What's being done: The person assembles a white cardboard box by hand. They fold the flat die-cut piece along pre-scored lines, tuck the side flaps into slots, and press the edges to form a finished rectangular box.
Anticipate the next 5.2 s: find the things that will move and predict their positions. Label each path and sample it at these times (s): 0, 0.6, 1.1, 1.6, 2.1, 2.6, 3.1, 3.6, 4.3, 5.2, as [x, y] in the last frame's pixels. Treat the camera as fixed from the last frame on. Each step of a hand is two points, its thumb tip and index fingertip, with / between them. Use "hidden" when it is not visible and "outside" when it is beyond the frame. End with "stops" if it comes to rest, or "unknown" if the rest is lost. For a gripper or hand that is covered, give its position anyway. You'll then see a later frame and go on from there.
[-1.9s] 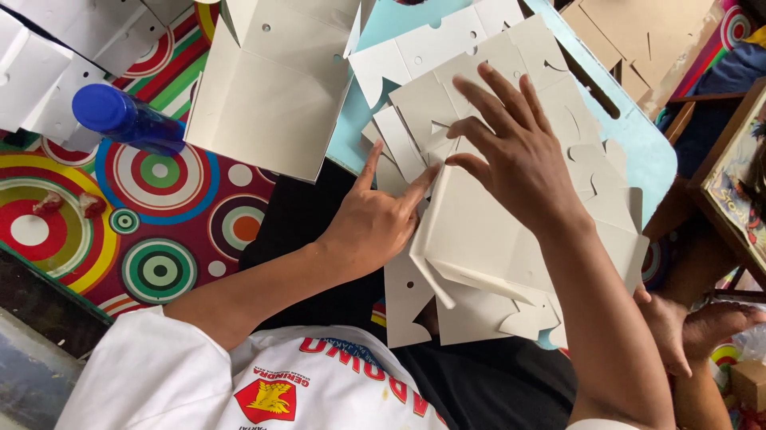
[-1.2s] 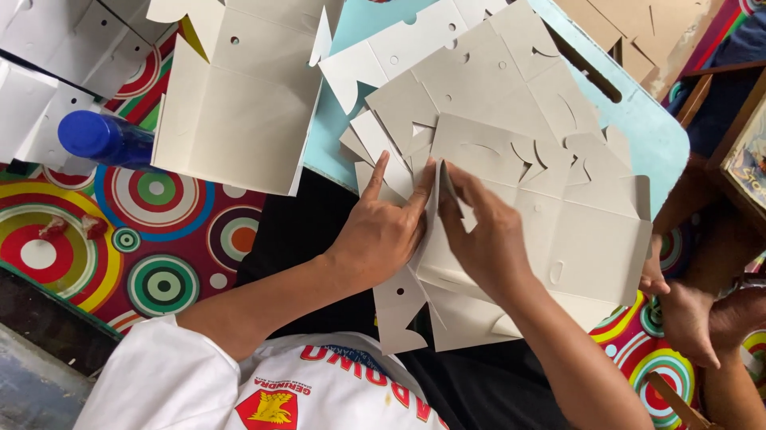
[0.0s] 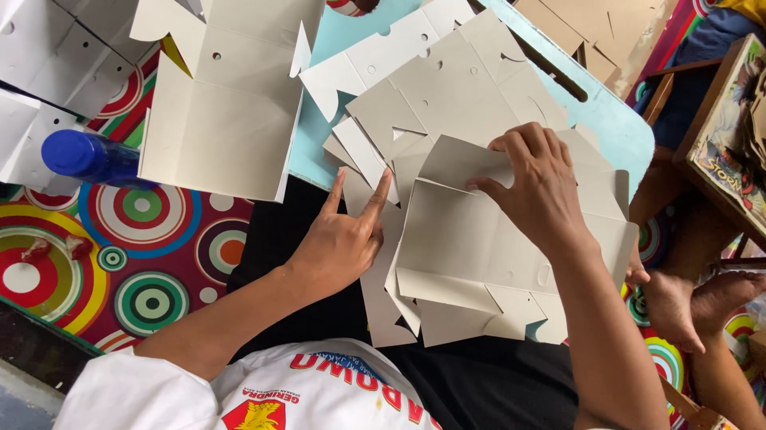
white die-cut cardboard box: [497, 236] [502, 244] [480, 242] [486, 250] [486, 237] [482, 251] [477, 258] [468, 240] [495, 244] [486, 259]
left hand: [381, 231]/[397, 177] [381, 237]/[409, 181] [379, 212]/[383, 136] [396, 189]/[386, 113] [377, 179]/[386, 172] [372, 194]/[397, 187] [384, 202]/[405, 201] [386, 180]/[404, 150] [389, 179]/[396, 177] [399, 190]/[409, 189]
right hand: [478, 182]/[495, 151] [482, 187]/[496, 164] [478, 180]/[474, 146] [435, 176]/[428, 173] [512, 172]/[514, 147] [538, 189]/[538, 189] [460, 208]/[469, 147] [467, 188]/[461, 188] [448, 237]/[431, 205] [465, 239]/[458, 220]

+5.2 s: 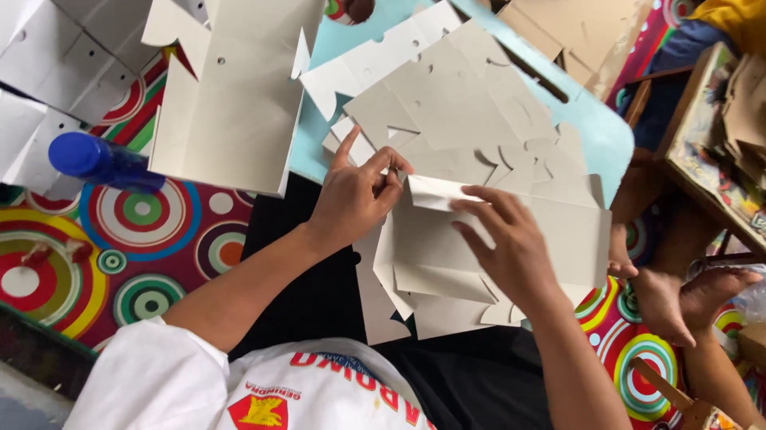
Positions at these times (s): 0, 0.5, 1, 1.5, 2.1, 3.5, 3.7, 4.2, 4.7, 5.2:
white die-cut cardboard box: [479, 242] [476, 240] [480, 238] [489, 239] [488, 239] [471, 226] [471, 226] [478, 228] stops
left hand: [395, 177]/[405, 176] [408, 176]/[419, 177] [406, 170]/[420, 168] [412, 164]/[428, 167] [401, 160]/[423, 161] [407, 160]/[428, 162] [405, 166]/[428, 161] [410, 170]/[434, 162] [414, 162]/[434, 157] [416, 161]/[433, 160]
right hand: [458, 225]/[451, 205] [471, 213]/[459, 206] [474, 181]/[457, 171] [471, 182]/[463, 170] [465, 182]/[458, 168] [462, 168]/[464, 168] [461, 167]/[464, 166] [461, 177]/[463, 170] [470, 158]/[476, 171] [466, 162]/[470, 168]

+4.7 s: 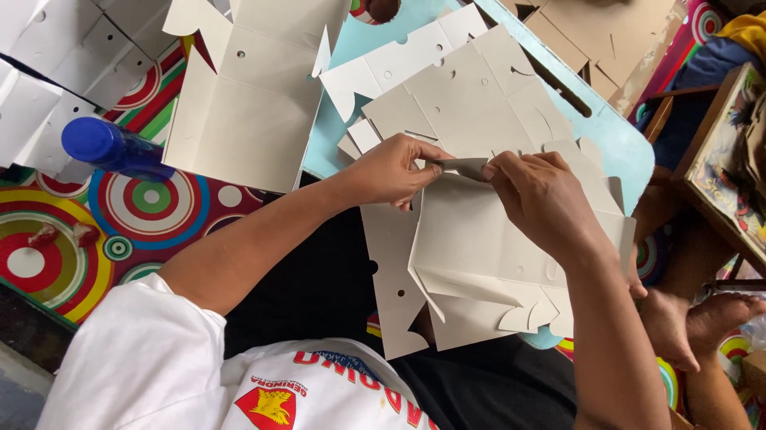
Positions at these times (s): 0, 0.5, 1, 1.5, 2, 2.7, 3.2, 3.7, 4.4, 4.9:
left hand: [433, 171]/[453, 167] [435, 171]/[453, 170] [438, 170]/[453, 173] [434, 169]/[450, 168] [436, 172]/[450, 172] [443, 178]/[457, 181] [444, 176]/[464, 172] [447, 180]/[464, 181] [437, 191]/[457, 168] [439, 188]/[448, 179]
right hand: [491, 172]/[496, 184] [487, 175]/[491, 182] [483, 190]/[483, 167] [510, 181]/[500, 177] [495, 180]/[495, 179] [490, 174]/[492, 172] [495, 190]/[492, 178] [486, 186]/[487, 176] [503, 202]/[503, 189] [493, 195]/[490, 190]

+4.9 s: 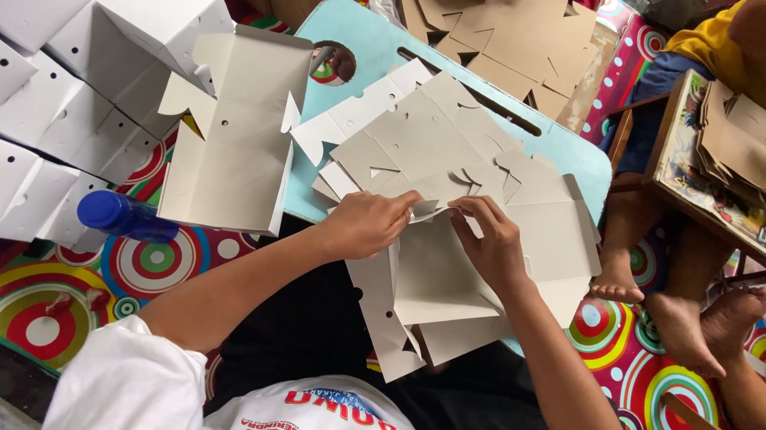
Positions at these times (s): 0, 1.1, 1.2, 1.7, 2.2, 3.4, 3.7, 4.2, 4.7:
white die-cut cardboard box: [469, 257] [486, 254] [487, 254] [472, 263] [454, 285] [463, 294] [472, 292] [464, 300] [478, 279]
left hand: [405, 211]/[415, 203] [407, 216]/[420, 214] [406, 214]/[417, 212] [409, 211]/[417, 209] [397, 208]/[412, 200] [393, 218]/[417, 211] [395, 218]/[413, 220] [395, 229]/[397, 240] [409, 245]/[425, 230]
right hand: [455, 213]/[451, 207] [434, 213]/[436, 212] [438, 213]/[439, 213] [457, 219]/[457, 213] [439, 222]/[433, 221] [518, 254]/[527, 240] [521, 244]/[524, 233] [458, 253]/[453, 231] [465, 224]/[445, 223]

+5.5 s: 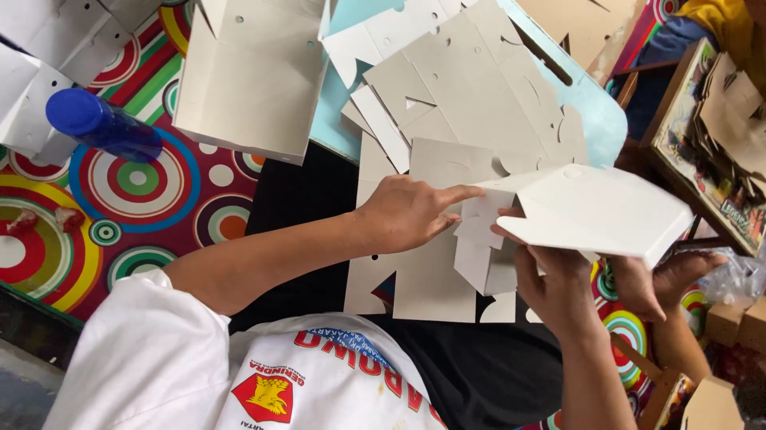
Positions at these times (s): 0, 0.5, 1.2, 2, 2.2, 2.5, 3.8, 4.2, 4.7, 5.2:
white die-cut cardboard box: [533, 221] [536, 225] [532, 206] [495, 191] [494, 195] [500, 200] [498, 189] [493, 180] [494, 171] [490, 164]
left hand: [454, 216]/[476, 189] [452, 228]/[462, 213] [448, 247]/[455, 240] [466, 212]/[472, 183] [464, 209]/[485, 190] [467, 211]/[491, 191] [467, 215]/[498, 198] [461, 213]/[497, 202] [464, 221]/[465, 173] [461, 215]/[477, 177]
right hand: [524, 237]/[494, 229] [505, 273]/[501, 274] [551, 212]/[553, 195] [494, 189]/[510, 168] [517, 204]/[531, 178] [532, 262]/[578, 217] [517, 237]/[531, 226] [484, 218]/[505, 205] [496, 216]/[507, 212] [495, 220]/[503, 219]

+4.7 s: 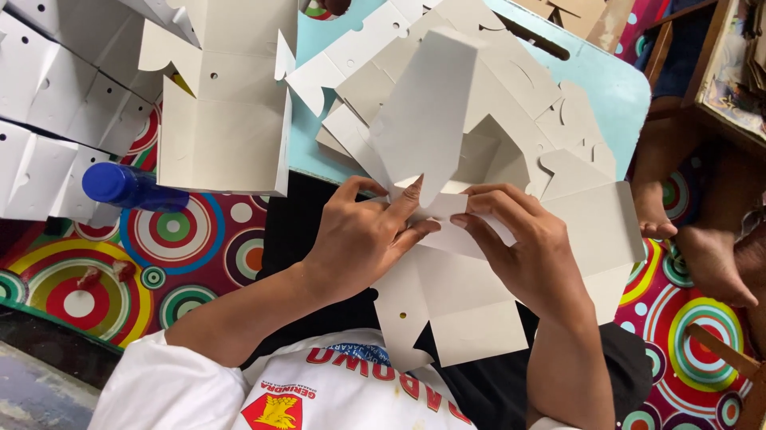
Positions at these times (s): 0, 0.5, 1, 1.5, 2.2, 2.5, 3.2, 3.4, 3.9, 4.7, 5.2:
white die-cut cardboard box: [452, 173] [448, 167] [451, 163] [466, 148] [458, 126] [464, 128] [454, 128] [454, 128] [446, 125] [443, 129] [448, 124]
left hand: [436, 229]/[423, 180] [434, 223]/[437, 182] [430, 226]/[437, 199] [387, 210]/[395, 211] [390, 202]/[392, 216] [392, 202]/[394, 212] [390, 207]/[397, 210] [396, 208]/[401, 208] [402, 201]/[405, 194] [395, 197]/[393, 201] [398, 196]/[395, 200]
right hand: [460, 220]/[471, 215] [460, 225]/[467, 223] [467, 220]/[465, 207] [476, 224]/[465, 191] [464, 202]/[440, 187] [451, 208]/[441, 199] [449, 200]/[447, 196] [443, 200]/[440, 199] [445, 197]/[443, 199] [463, 201]/[443, 191] [452, 200]/[445, 192]

